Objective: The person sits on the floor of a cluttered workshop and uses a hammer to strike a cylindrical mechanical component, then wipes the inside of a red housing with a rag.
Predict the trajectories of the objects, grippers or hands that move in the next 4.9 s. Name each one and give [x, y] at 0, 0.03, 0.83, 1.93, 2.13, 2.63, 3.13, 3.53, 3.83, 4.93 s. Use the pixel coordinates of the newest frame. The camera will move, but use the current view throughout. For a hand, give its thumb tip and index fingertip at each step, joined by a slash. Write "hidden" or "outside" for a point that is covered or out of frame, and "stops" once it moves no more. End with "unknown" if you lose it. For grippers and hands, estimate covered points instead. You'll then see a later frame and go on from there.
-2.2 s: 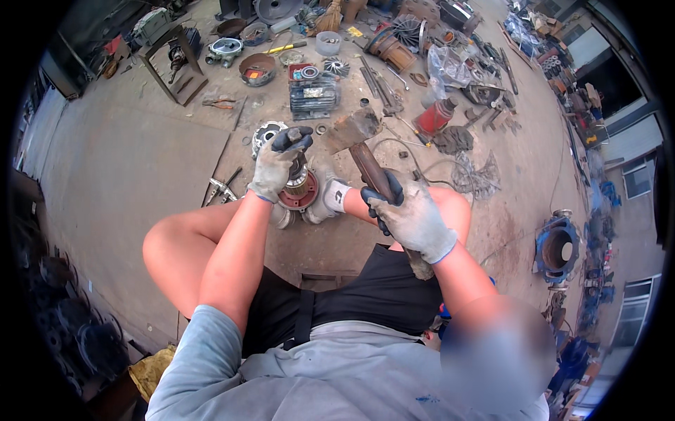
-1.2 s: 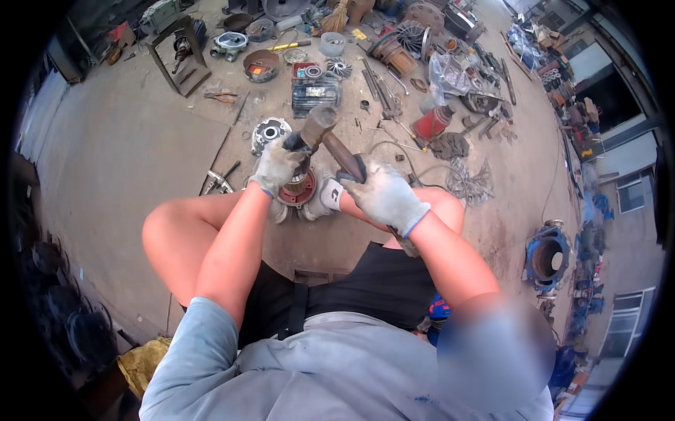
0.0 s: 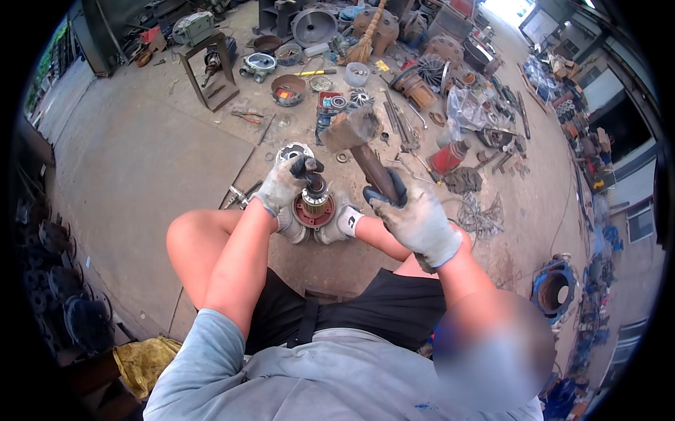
wooden-handled sledge hammer: [367, 161] [368, 157] [393, 197] [353, 185] [367, 209] [391, 200] [378, 199] [386, 124] [380, 109] [389, 105]
steel punch rod: [310, 166] [311, 167] [323, 149] [322, 162] [321, 165] [300, 156] [308, 161] [310, 162] [308, 158] [312, 171]
left hand: [313, 178]/[319, 167] [313, 179]/[319, 167] [321, 162]/[327, 149] [322, 168]/[328, 155] [321, 159]/[323, 146] [309, 164]/[310, 153] [313, 171]/[313, 162] [315, 173]/[314, 165] [314, 169]/[312, 160] [316, 182]/[315, 168]
right hand: [374, 200]/[378, 176] [375, 196]/[380, 171] [388, 231]/[390, 224] [358, 206]/[367, 199] [369, 234]/[374, 229] [385, 230]/[392, 223] [376, 231]/[381, 222] [376, 182]/[375, 159] [367, 153]/[373, 126] [366, 161]/[379, 142]

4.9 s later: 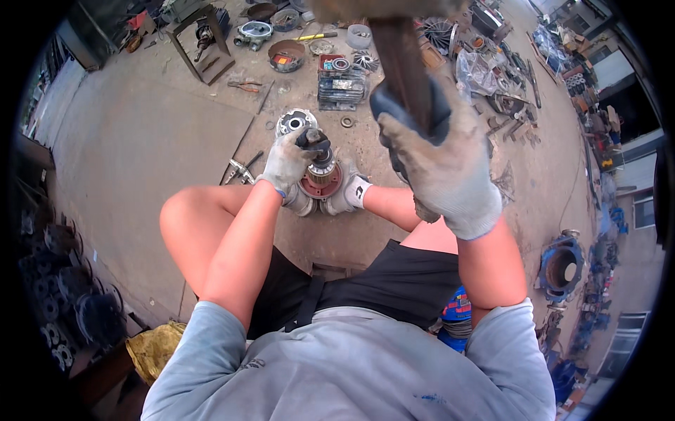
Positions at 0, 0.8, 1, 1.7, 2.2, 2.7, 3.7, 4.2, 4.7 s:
wooden-handled sledge hammer: [401, 58] [373, 71] [347, 138] [411, 165] [396, 156] [367, 148] [401, 163] [390, 162] [383, 154]
steel punch rod: [313, 138] [313, 136] [317, 135] [331, 132] [328, 136] [326, 133] [321, 127] [312, 125] [317, 131]
left hand: [318, 150]/[316, 135] [319, 149]/[317, 137] [321, 147]/[318, 133] [333, 143]/[340, 137] [327, 150]/[335, 139] [339, 148]/[339, 139] [322, 125]/[328, 119] [313, 137]/[317, 124] [319, 143]/[324, 135]
right hand: [375, 127]/[389, 103] [364, 128]/[371, 110] [354, 159]/[368, 152] [405, 196]/[414, 193] [392, 189]/[400, 185] [372, 175]/[385, 166] [389, 207]/[387, 196] [383, 202]/[383, 189] [378, 189]/[388, 183]

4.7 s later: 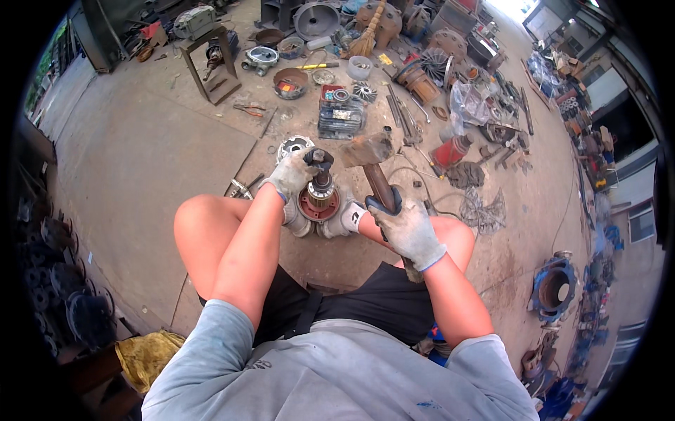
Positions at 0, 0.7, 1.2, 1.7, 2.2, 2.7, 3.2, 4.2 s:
wooden-handled sledge hammer: [377, 179] [343, 167] [388, 188] [362, 159] [334, 157] [341, 159] [383, 204] [436, 121]
steel punch rod: [319, 158] [319, 163] [320, 167] [312, 164] [283, 189] [303, 152] [335, 155] [336, 166]
left hand: [320, 169]/[325, 161] [316, 168]/[322, 161] [317, 159]/[321, 153] [306, 156]/[311, 153] [278, 168]/[285, 173] [302, 131]/[305, 124] [337, 168]/[346, 161] [334, 178]/[340, 172]
right hand: [371, 210]/[381, 205] [345, 189]/[360, 177] [380, 221]/[386, 215] [350, 182]/[363, 181] [323, 176]/[335, 175] [329, 172]/[335, 178] [371, 216]/[372, 220] [392, 174]/[398, 145]

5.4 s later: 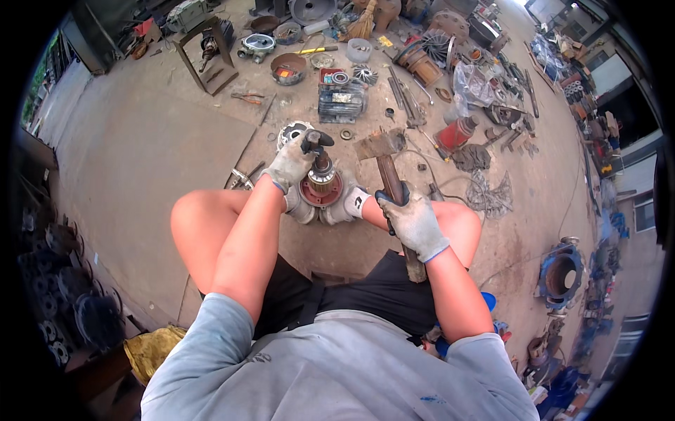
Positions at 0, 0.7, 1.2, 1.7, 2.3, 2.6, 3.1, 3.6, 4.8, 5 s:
wooden-handled sledge hammer: [389, 175] [334, 134] [415, 190] [522, 278] [387, 326] [388, 331] hidden hidden hidden hidden
steel punch rod: [314, 140] [314, 140] [284, 144] [306, 253] stops
motor rotor with shaft: [321, 175] [321, 175] [321, 175] [323, 173] [312, 180] [312, 184] [343, 199] [313, 230] [332, 130] [331, 133]
red round end housing: [321, 191] [321, 191] [321, 191] [321, 191] [321, 191] [321, 191] [321, 191] [333, 227] [408, 151] [409, 154]
left hand: [316, 149]/[326, 142] [317, 155]/[324, 142] [296, 152]/[296, 142] [318, 177]/[311, 156] [304, 142]/[307, 135] [294, 144]/[298, 141] [354, 159]/[350, 171] [156, 144]/[195, 177] [200, 100]/[209, 120] [197, 108]/[205, 128]
right hand: [383, 210]/[380, 205] [333, 162]/[345, 151] [406, 216]/[409, 221] [506, 287]/[504, 289] [379, 340]/[378, 341] [393, 328]/[396, 326] [457, 200]/[459, 190] [382, 206]/[351, 202] [480, 133]/[472, 141] [480, 132]/[474, 146]

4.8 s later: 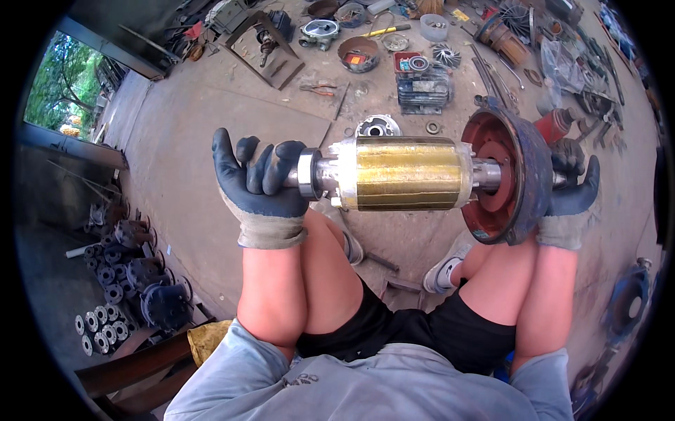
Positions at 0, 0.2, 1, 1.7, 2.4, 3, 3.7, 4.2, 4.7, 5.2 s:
motor rotor with shaft: [403, 174] [402, 179] [269, 205] [364, 182] [436, 230] [409, 209] [424, 237] [362, 225] [356, 223] [347, 212]
red round end housing: [506, 175] [506, 177] [320, 198] [424, 173] [449, 211] [407, 205] [411, 214] [408, 207] stops
left hand: [226, 135]/[241, 159] [225, 143]/[239, 167] [189, 173]/[198, 178] [195, 141]/[221, 161] [435, 173]/[445, 199] [419, 152]/[416, 175] [339, 146]/[385, 174] [334, 148]/[343, 183] [317, 155]/[332, 182] [309, 158]/[316, 166]
right hand: [590, 155]/[582, 170] [592, 157]/[585, 179] [612, 180]/[572, 251] [523, 151]/[497, 166] [524, 195]/[496, 188] [470, 195]/[460, 192] [464, 223]/[466, 224] [471, 211]/[473, 202] [568, 238]/[565, 215] [631, 294]/[635, 255]

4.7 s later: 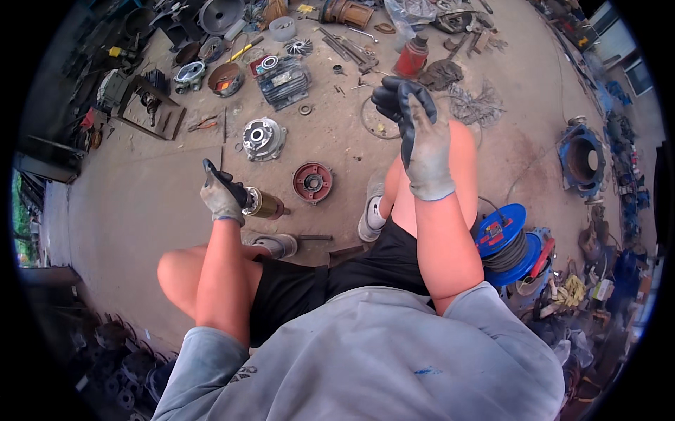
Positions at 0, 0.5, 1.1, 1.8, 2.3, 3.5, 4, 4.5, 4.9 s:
grey patterned rag: [476, 105] [476, 105] [476, 105] [476, 105] [474, 97] [527, 72] hidden [587, 27] [377, 1]
left hand: [207, 161]/[227, 178] [205, 170]/[214, 176] [205, 176]/[211, 179] [205, 186]/[213, 193] [223, 188]/[227, 196] [257, 195]/[247, 199] [249, 197]/[245, 194] [246, 201]/[239, 202] [227, 201]/[226, 202]
right hand: [404, 93]/[390, 81] [517, 93]/[494, 68] [496, 92]/[512, 88] [455, 123]/[454, 117] [480, 108]/[481, 107] [562, 53]/[564, 58] unknown

